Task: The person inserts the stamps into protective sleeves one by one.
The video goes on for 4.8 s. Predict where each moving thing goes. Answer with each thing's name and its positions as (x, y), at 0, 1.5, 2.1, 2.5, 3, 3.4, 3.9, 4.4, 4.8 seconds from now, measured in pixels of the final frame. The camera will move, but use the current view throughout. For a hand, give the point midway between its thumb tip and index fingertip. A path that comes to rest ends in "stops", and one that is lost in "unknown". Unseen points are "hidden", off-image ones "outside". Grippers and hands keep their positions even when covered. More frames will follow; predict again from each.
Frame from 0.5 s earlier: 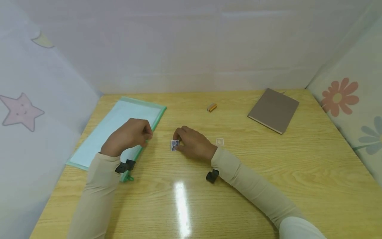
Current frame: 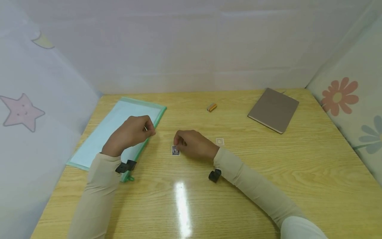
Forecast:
dark purple postage stamp: (175, 151) (183, 118) stops
left hand: (149, 133) (173, 130) stops
right hand: (171, 146) (183, 116) stops

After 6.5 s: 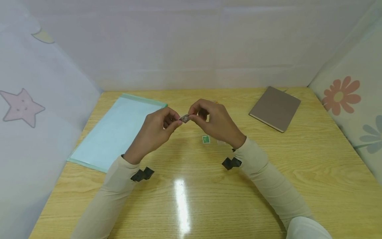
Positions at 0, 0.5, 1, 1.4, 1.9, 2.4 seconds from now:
dark purple postage stamp: (185, 119) (184, 115) (183, 117) (183, 118) (184, 126) (188, 128)
left hand: (176, 123) (174, 121) (174, 122) (174, 122) (178, 133) (175, 135)

